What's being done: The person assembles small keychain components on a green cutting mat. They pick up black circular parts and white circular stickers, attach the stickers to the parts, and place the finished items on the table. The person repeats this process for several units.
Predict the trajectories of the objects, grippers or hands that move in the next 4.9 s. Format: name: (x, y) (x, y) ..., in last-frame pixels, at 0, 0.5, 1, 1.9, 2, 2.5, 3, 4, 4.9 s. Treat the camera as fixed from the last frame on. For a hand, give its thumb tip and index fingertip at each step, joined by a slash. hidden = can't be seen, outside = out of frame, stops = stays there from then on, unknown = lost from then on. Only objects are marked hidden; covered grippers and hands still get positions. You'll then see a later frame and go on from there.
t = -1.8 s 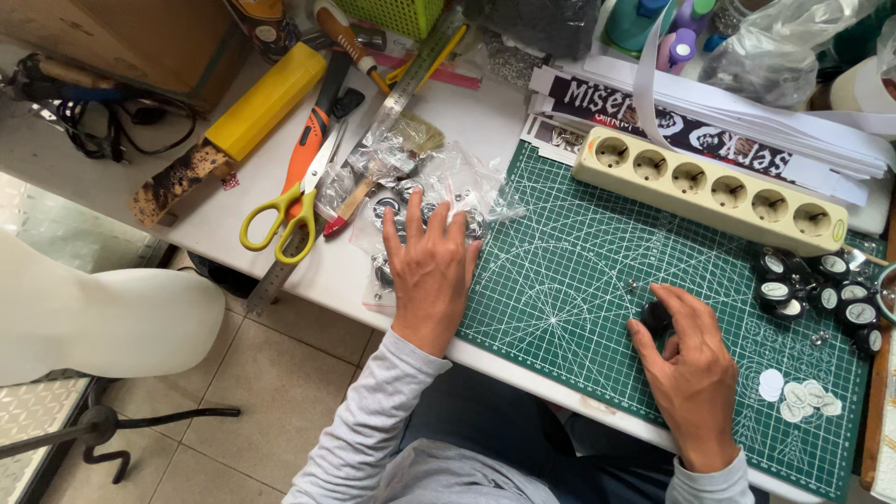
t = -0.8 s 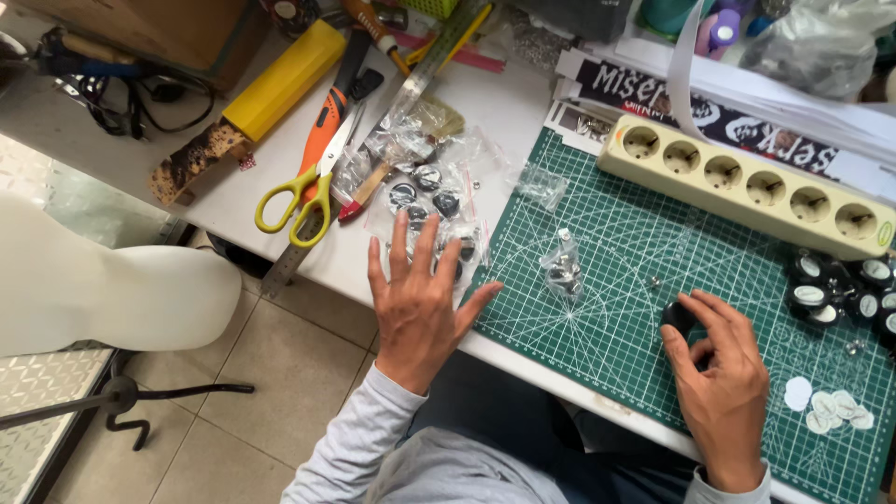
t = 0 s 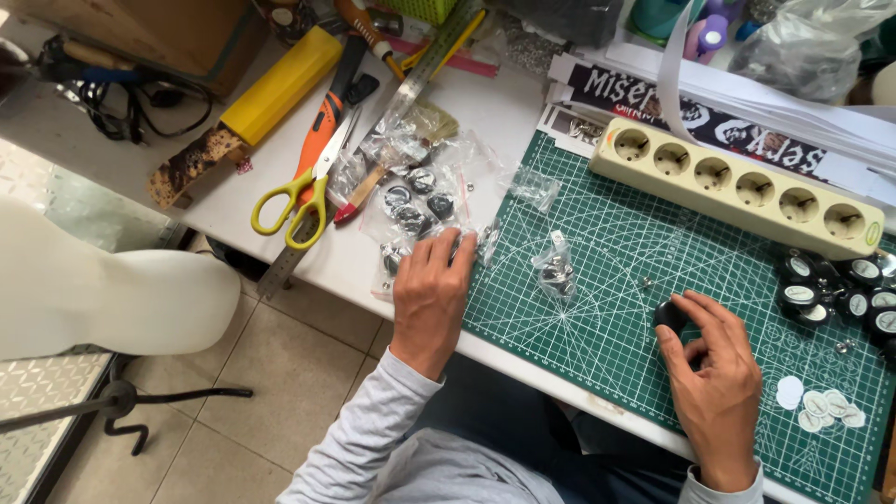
badge reel in small clear bag: (475, 244) (480, 241) (519, 254) (498, 216) stops
empty clear plastic bag: (393, 140) (393, 140) (393, 140) (393, 140) (393, 140) (393, 140) (393, 140) (391, 139) (493, 141)
left hand: (464, 261)/(469, 231) (477, 257)/(479, 237) (549, 311)/(560, 285) (468, 274)/(426, 216) (465, 267)/(422, 217) (446, 232)/(402, 196) (466, 233)/(419, 181) (344, 161)/(349, 144) (542, 209)/(509, 161)

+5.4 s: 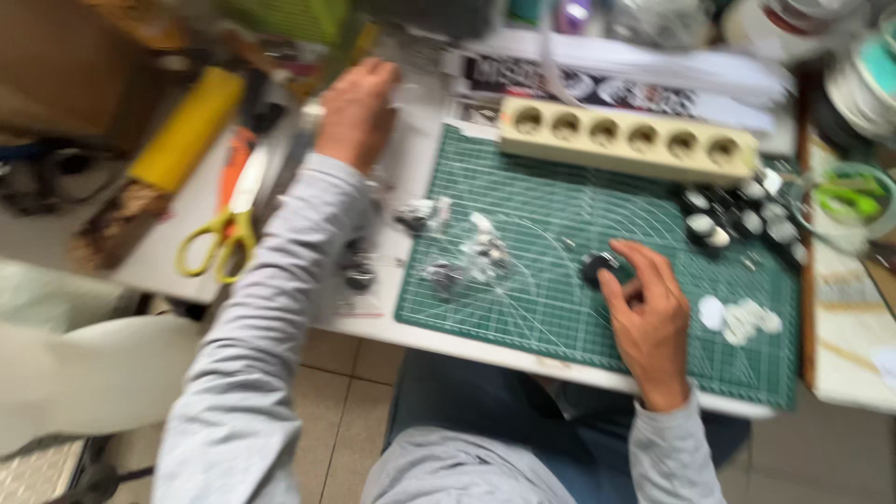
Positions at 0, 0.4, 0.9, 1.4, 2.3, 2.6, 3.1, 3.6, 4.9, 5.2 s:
black round badge reel: (598, 269) (595, 263) (593, 271) (613, 246) (588, 278) (587, 282) stops
badge reel in small clear bag: (486, 249) (486, 249) (442, 215) (441, 197) stops
empty clear plastic bag: (392, 91) (403, 122) stops
left hand: (385, 104)/(392, 84) (436, 116)/(400, 35) (448, 228)/(451, 191) (552, 267)/(560, 245) (574, 286)/(577, 255) (573, 285)/(579, 255) (573, 285)/(575, 256) (572, 286)/(577, 256) (575, 282)/(572, 254) (577, 278)/(576, 251)
right hand: (603, 278)/(616, 247) (643, 264)/(646, 243) (583, 284)/(601, 254) (604, 265)/(620, 228) (586, 302)/(603, 266) (585, 304)/(602, 268) (587, 307)/(602, 269) (587, 307)/(605, 268) (757, 314)/(768, 290) (750, 315)/(765, 297)

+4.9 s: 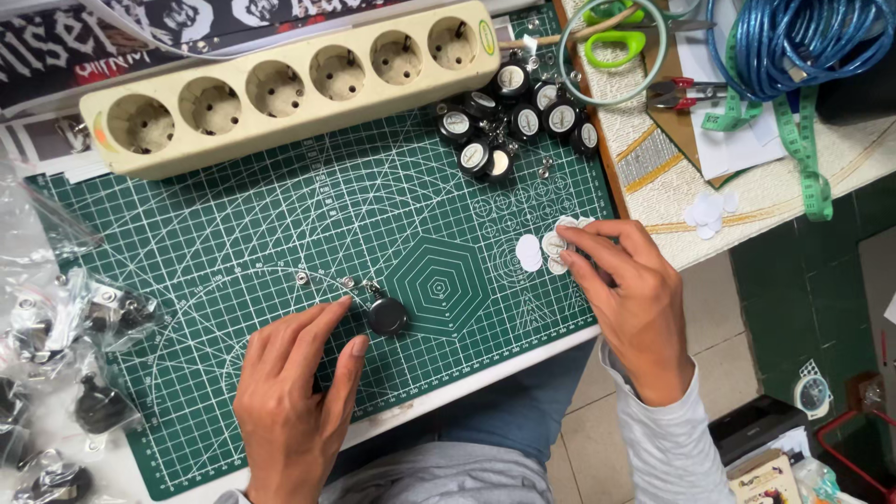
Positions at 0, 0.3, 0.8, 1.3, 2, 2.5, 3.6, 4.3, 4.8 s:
white round printed sticker: (567, 232) (567, 232) (557, 251) (574, 251) (460, 375) (431, 389) (428, 401) stops
left hand: (364, 337)/(342, 303) (362, 334)/(343, 301) (362, 337)/(345, 302) (367, 342)/(347, 310) (457, 392)/(451, 352) (425, 399)/(421, 366) (427, 412)/(422, 388) stops
right hand: (565, 257)/(566, 227) (560, 258)/(565, 231) (562, 252)/(571, 235) (582, 249)/(585, 236) (476, 353)/(468, 331) (452, 364)/(440, 352) (445, 384)/(435, 372) (442, 393)/(430, 383) (440, 393)/(431, 383)

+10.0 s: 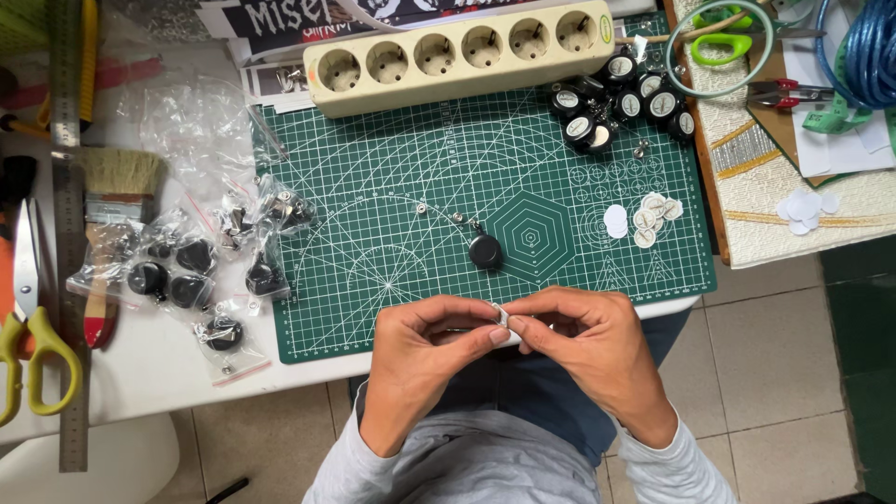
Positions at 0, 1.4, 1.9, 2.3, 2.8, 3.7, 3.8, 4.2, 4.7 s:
white round printed sticker: (501, 316) (491, 304) (517, 300) (438, 330) (402, 379) (439, 394) (440, 394) (449, 392) (464, 392)
white sticker backing paper: (510, 333) (768, 227) (864, 200) hidden hidden hidden hidden hidden hidden
left hand: (496, 331)/(496, 311) (475, 307)/(481, 303) (501, 303)/(511, 302) (431, 314)/(483, 333) (420, 363)/(474, 429) (464, 390)/(505, 442) (464, 390)/(502, 441) (466, 392)/(498, 437) (481, 383)/(494, 453)
right hand: (517, 324)/(505, 305) (778, 226)/(783, 216) (887, 215)/(895, 195) (581, 334)/(589, 281) (460, 420)/(455, 329) (455, 418)/(447, 383) (460, 418)/(449, 384) (468, 415)/(460, 383) (477, 410)/(467, 384)

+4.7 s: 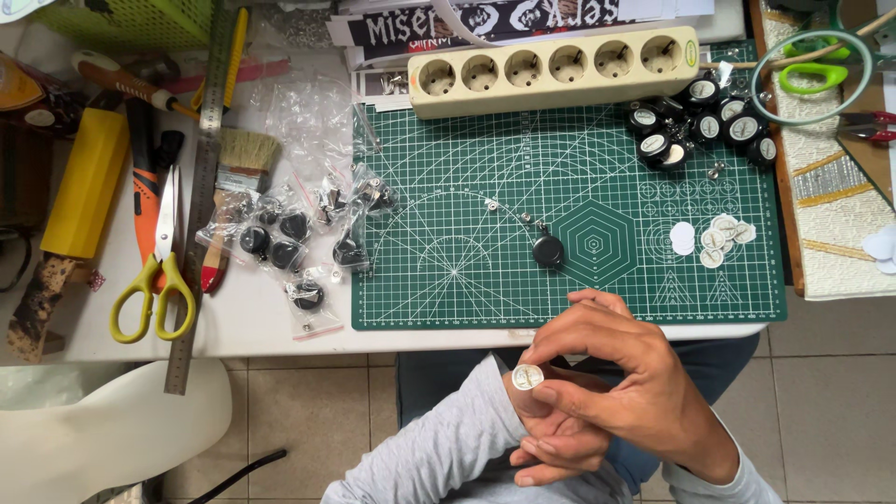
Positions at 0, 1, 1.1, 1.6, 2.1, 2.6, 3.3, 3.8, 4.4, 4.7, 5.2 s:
black round badge reel: (547, 252) (547, 252) (547, 252) (546, 271) (558, 291) (559, 295) (560, 297) (557, 301) stops
white round printed sticker: (526, 377) (570, 301) (585, 279) (542, 247) stops
left hand: (543, 372)/(549, 442) (518, 381)/(532, 414) (524, 316)/(523, 312) (528, 258)/(513, 215) (526, 255)/(519, 223) (527, 256)/(520, 226) (529, 247)/(521, 227) (531, 255)/(523, 227) (531, 256)/(525, 228) (531, 252)/(523, 226) (528, 244)/(524, 228)
right hand: (539, 392)/(532, 367) (577, 319)/(580, 289) (590, 299)/(593, 268) (551, 262)/(552, 233) (547, 263)/(549, 233) (547, 266)/(549, 234) (550, 269)/(551, 239) stops

